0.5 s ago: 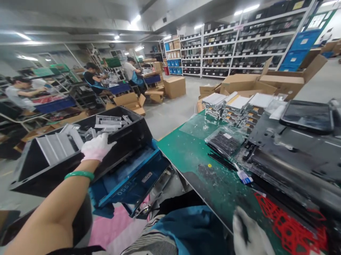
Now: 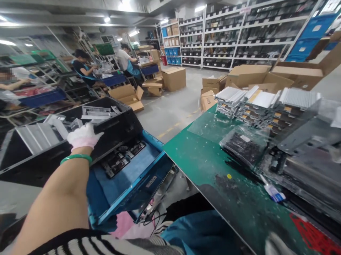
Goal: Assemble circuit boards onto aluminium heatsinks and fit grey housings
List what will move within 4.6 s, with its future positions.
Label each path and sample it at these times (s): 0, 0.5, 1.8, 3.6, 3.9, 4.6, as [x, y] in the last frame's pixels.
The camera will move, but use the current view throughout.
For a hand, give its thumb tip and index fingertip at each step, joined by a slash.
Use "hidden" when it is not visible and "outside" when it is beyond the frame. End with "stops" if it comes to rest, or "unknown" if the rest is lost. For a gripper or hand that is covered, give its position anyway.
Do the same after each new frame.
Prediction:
blue plastic crate: [128, 177] [126, 174] [131, 193] [125, 195] stops
circuit board with metal brackets: [133, 150] [133, 150] [133, 150] hidden [133, 167] [262, 215]
left hand: [108, 129]/[90, 127] [152, 172]/[147, 168] [152, 209]/[150, 203] unknown

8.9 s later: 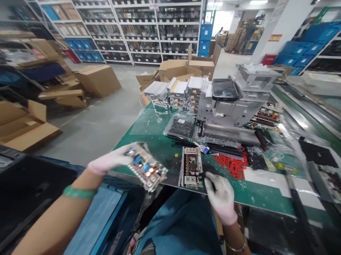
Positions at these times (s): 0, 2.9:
right hand: [206, 180]/[205, 175] [196, 183]/[202, 172]

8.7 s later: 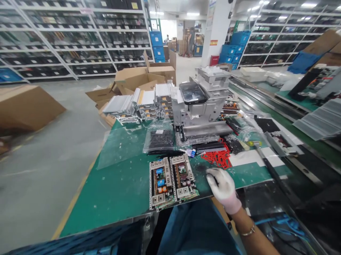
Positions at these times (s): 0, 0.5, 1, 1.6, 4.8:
circuit board with blue transformers: hidden hidden [166, 180] [205, 164] [182, 187]
circuit board with metal brackets: hidden hidden [148, 197] [157, 169] [158, 195]
right hand: [208, 176]/[206, 173] [212, 178]/[208, 175] [220, 173]/[196, 154] [208, 156]/[203, 149] unknown

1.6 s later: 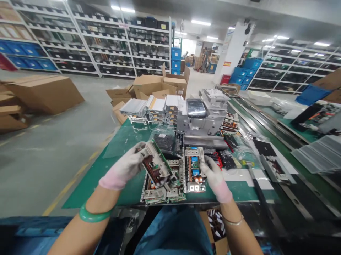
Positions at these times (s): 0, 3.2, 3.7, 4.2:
circuit board with blue transformers: [195, 169] [173, 186] stops
circuit board with metal brackets: [156, 163] [152, 188] stops

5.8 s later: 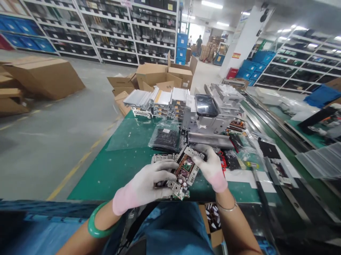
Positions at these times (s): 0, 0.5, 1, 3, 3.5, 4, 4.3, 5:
circuit board with metal brackets: [184, 171] [187, 160] [187, 151] [140, 143] [144, 134] stops
small white and blue glue bottle: hidden hidden hidden hidden [190, 157] [190, 157] [193, 157] [207, 157]
left hand: [174, 191]/[176, 181] [164, 182]/[170, 174] [172, 180]/[174, 169] [130, 156]/[129, 152] [142, 140]/[139, 139] [150, 148]/[149, 138] [160, 163]/[159, 156] [158, 197]/[158, 187]
right hand: [193, 156]/[196, 147] [188, 161]/[212, 138] [197, 144]/[203, 129] unknown

